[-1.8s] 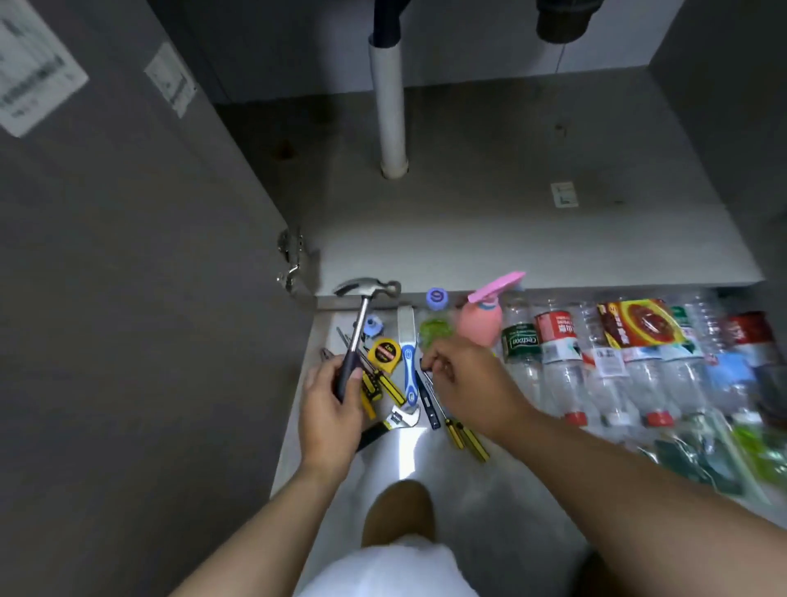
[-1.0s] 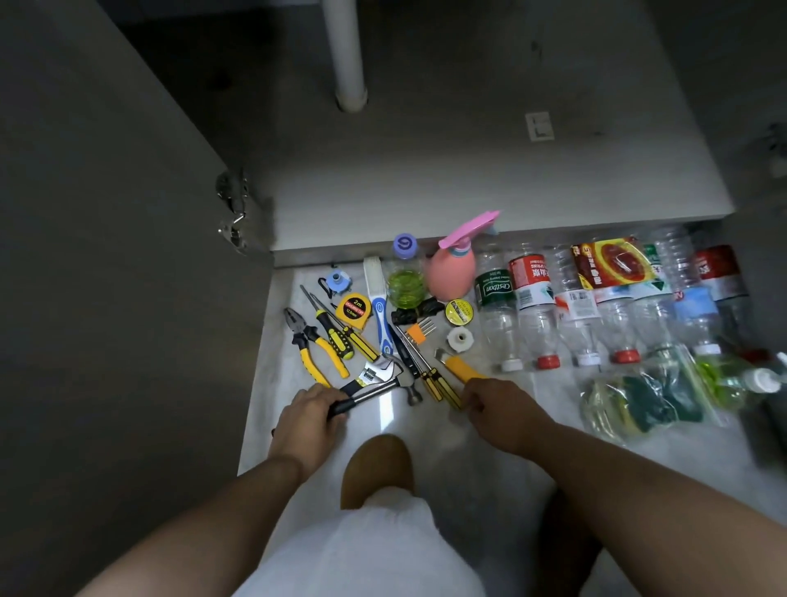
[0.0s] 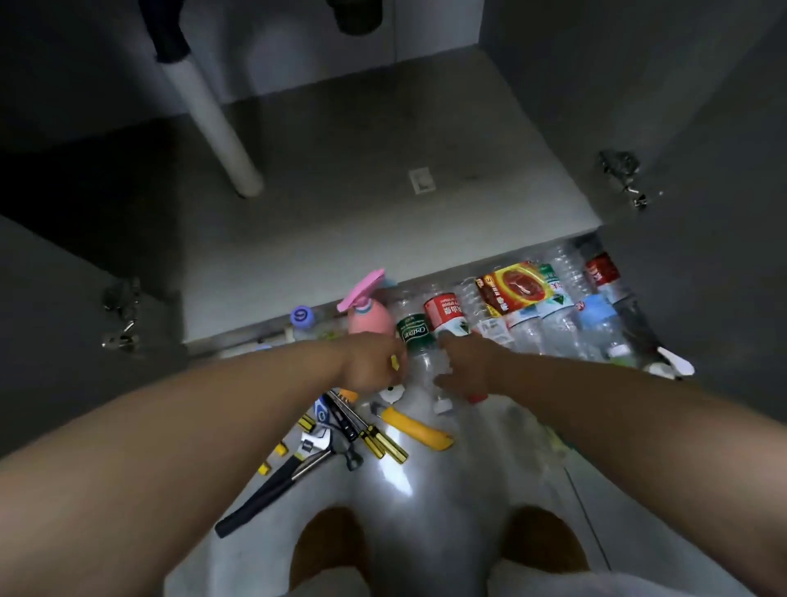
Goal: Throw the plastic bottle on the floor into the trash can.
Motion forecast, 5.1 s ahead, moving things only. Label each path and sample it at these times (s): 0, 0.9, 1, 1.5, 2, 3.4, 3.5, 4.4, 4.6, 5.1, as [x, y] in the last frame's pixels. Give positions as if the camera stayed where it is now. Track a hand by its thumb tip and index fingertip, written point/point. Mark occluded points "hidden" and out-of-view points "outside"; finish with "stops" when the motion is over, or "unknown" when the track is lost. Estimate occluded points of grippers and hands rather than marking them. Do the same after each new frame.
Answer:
bottle with dark green label and white cap: [421, 348] [426, 372] [428, 369] [419, 365] [416, 363] [405, 372] [440, 364] outside outside outside
bottle with red label and red cap: [451, 327] [451, 327] [451, 327] [451, 327] [451, 327] [482, 347] [515, 345] hidden outside outside
left hand: [401, 372]/[408, 372] [420, 374]/[402, 374] [407, 380]/[395, 369] [401, 384]/[395, 369] [379, 384]/[375, 367] [463, 354]/[436, 334] [494, 360]/[477, 338] unknown
right hand: [434, 380]/[439, 345] [434, 407]/[441, 397] [430, 403]/[455, 383] [413, 404]/[444, 371] [400, 390]/[447, 349] [461, 366]/[506, 330] [498, 366]/[542, 331] unknown

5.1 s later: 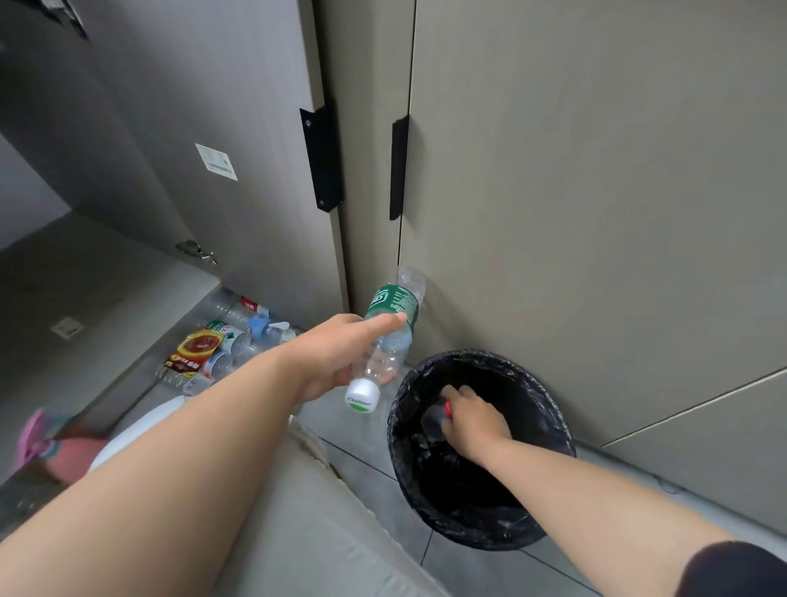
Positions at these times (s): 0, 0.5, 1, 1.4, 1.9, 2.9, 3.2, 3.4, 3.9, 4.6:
bottle with dark green label and white cap: [387, 330] [394, 342] [411, 360] [485, 425] [457, 427] hidden hidden hidden hidden hidden
clear bottle with white label and white cap: [196, 388] [196, 388] [196, 388] [196, 388] [196, 388] [196, 388] [191, 389] [190, 397] [145, 430] [148, 437]
left hand: [409, 321]/[399, 340] [417, 341]/[406, 350] [383, 311]/[386, 371] [376, 347]/[373, 368] [367, 350]/[364, 365] [117, 396]/[117, 403] [136, 426]/[142, 432] [148, 429]/[144, 434] [143, 405]/[145, 427] [151, 419]/[143, 434]
right hand: [444, 418]/[444, 398] [440, 418]/[444, 374] [439, 362]/[441, 344] [482, 386]/[488, 382] [472, 413]/[460, 391] [209, 393]/[206, 384] [188, 408]/[204, 376] [180, 420]/[202, 385] [153, 429]/[160, 426] [184, 356]/[191, 331]

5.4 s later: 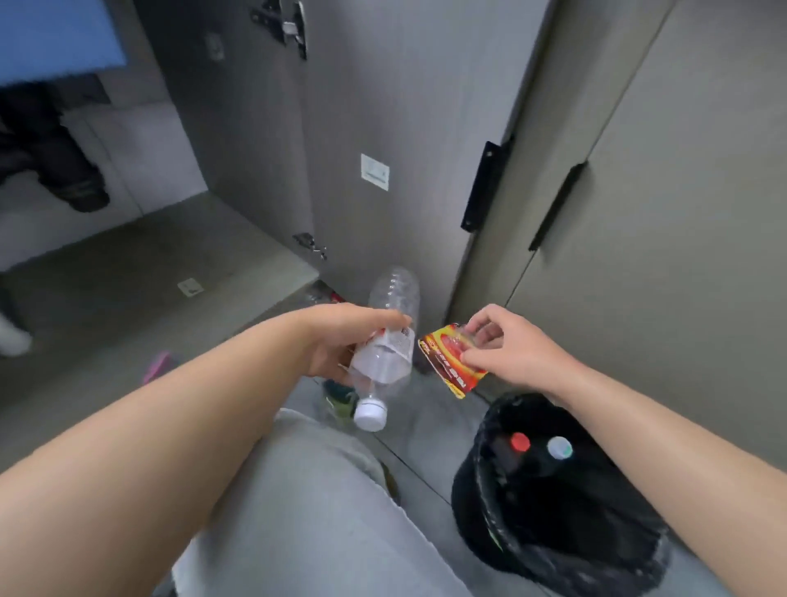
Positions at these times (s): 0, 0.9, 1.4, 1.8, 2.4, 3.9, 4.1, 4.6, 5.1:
clear bottle with white label and white cap: [387, 341] [507, 380] [567, 398] [630, 510] [565, 495] hidden hidden hidden hidden
red and yellow packet: [453, 358] [516, 525] stops
bottle with red label and red cap: [295, 346] [295, 346] [295, 346] [295, 346] [295, 346] [283, 347] [274, 357] [234, 367] [229, 379]
left hand: [414, 324]/[395, 338] [522, 380]/[506, 382] [501, 364]/[480, 394] [496, 393]/[480, 404] [490, 392]/[474, 401] [247, 387]/[249, 389] [255, 387]/[249, 386] [256, 372]/[236, 374] [251, 384]/[238, 389]
right hand: [464, 359]/[468, 338] [556, 407]/[533, 419] [603, 412]/[599, 387] [628, 456]/[616, 450] [592, 489]/[575, 460] [290, 368]/[304, 340] [269, 376]/[295, 359] [269, 353]/[279, 356] [298, 352]/[315, 326]

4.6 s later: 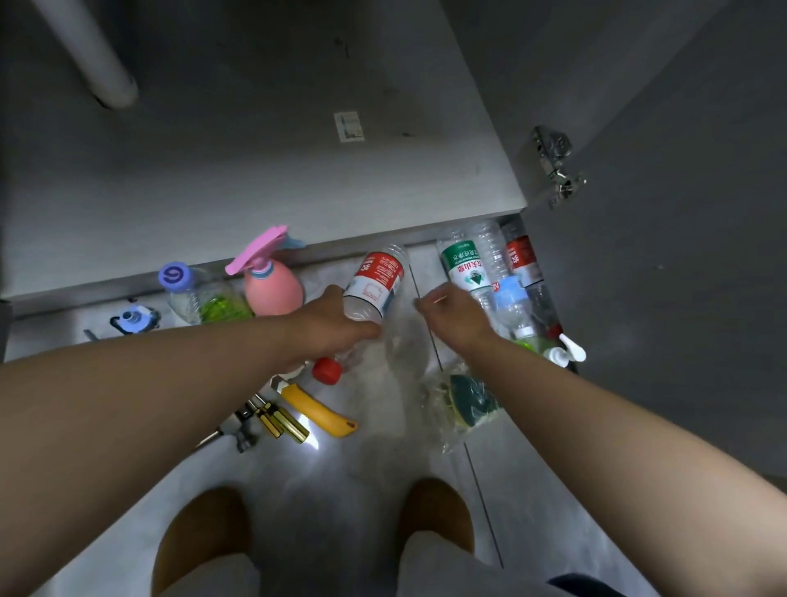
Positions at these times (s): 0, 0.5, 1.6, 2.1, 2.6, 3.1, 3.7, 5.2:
bottle with red label and red cap: [364, 305] [349, 317] [754, 575] outside outside outside outside outside
bottle with green-white label and green cap: [470, 278] [454, 290] outside outside outside outside stops
left hand: [389, 330]/[355, 300] [371, 337]/[349, 320] outside outside outside outside unknown
right hand: [411, 298]/[419, 304] [437, 302]/[476, 278] outside outside outside outside unknown

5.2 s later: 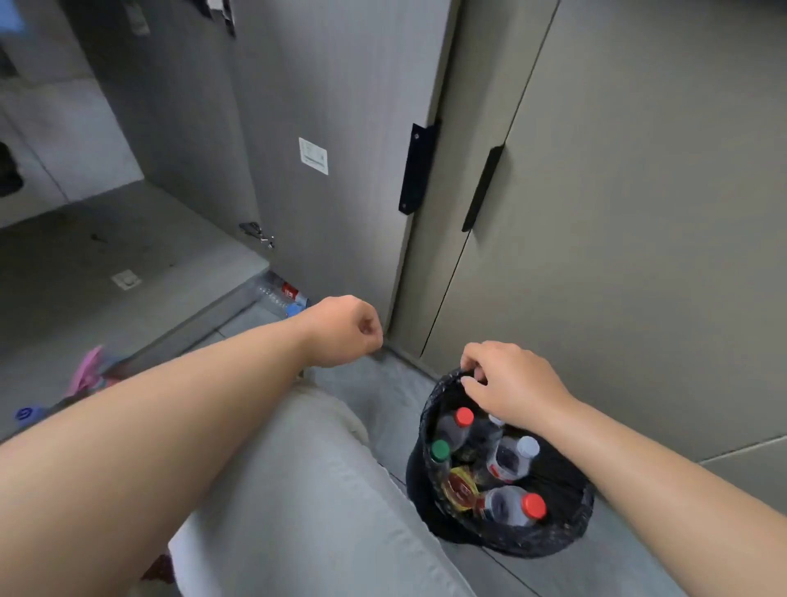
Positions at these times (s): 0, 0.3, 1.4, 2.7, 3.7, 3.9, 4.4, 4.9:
bottle with blue label and white cap: [293, 309] [293, 309] [254, 331] [190, 363] [184, 360] [173, 341] [221, 275] [406, 336]
bottle with red label and red cap: [293, 293] [293, 293] [293, 293] [279, 302] [253, 331] [240, 319] [287, 277] [524, 395]
left hand: [371, 335]/[373, 342] [248, 332]/[249, 336] [207, 367]/[208, 368] [207, 361]/[192, 357] [203, 358]/[186, 356] [194, 344]/[180, 341] [250, 281]/[240, 283] [427, 346]/[406, 339]
right hand: [461, 374]/[463, 370] [345, 325]/[343, 327] [243, 339]/[268, 332] [280, 331]/[290, 293] [269, 338]/[249, 319] [252, 330]/[235, 306] [285, 279]/[311, 257] [535, 388]/[549, 368]

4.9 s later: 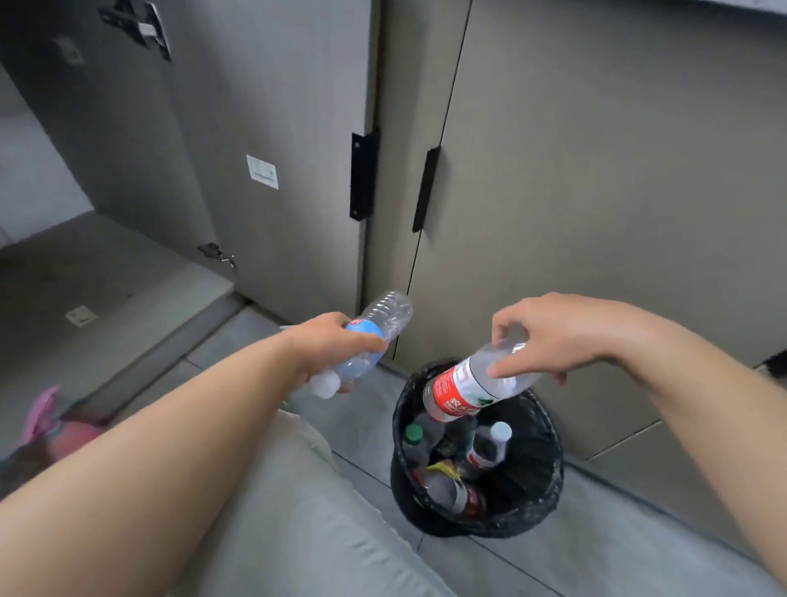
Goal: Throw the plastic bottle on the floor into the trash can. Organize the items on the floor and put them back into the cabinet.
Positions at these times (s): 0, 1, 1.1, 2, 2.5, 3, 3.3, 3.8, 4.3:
bottle with blue label and white cap: [365, 337] [383, 331] [384, 323] [492, 472] [464, 480] hidden hidden hidden hidden
bottle with red label and red cap: [480, 380] [450, 447] [450, 447] [450, 447] [450, 447] hidden hidden hidden hidden
clear bag of green sponges: [257, 404] [257, 404] [257, 404] [257, 404] [257, 404] [257, 404] [257, 404] [251, 415] [161, 360]
left hand: [387, 345]/[368, 341] [402, 325]/[390, 349] [404, 314]/[398, 342] [387, 339]/[380, 356] [330, 323]/[327, 336] [174, 384]/[172, 389] [175, 411]/[175, 413] [178, 429]/[177, 434] [139, 348]/[153, 369]
right hand: [490, 372]/[503, 352] [418, 382]/[419, 332] [388, 390]/[397, 307] [469, 455]/[473, 441] [424, 418]/[419, 411] [292, 399]/[299, 390] [250, 396]/[281, 401] [230, 428]/[268, 414] [166, 362]/[155, 372]

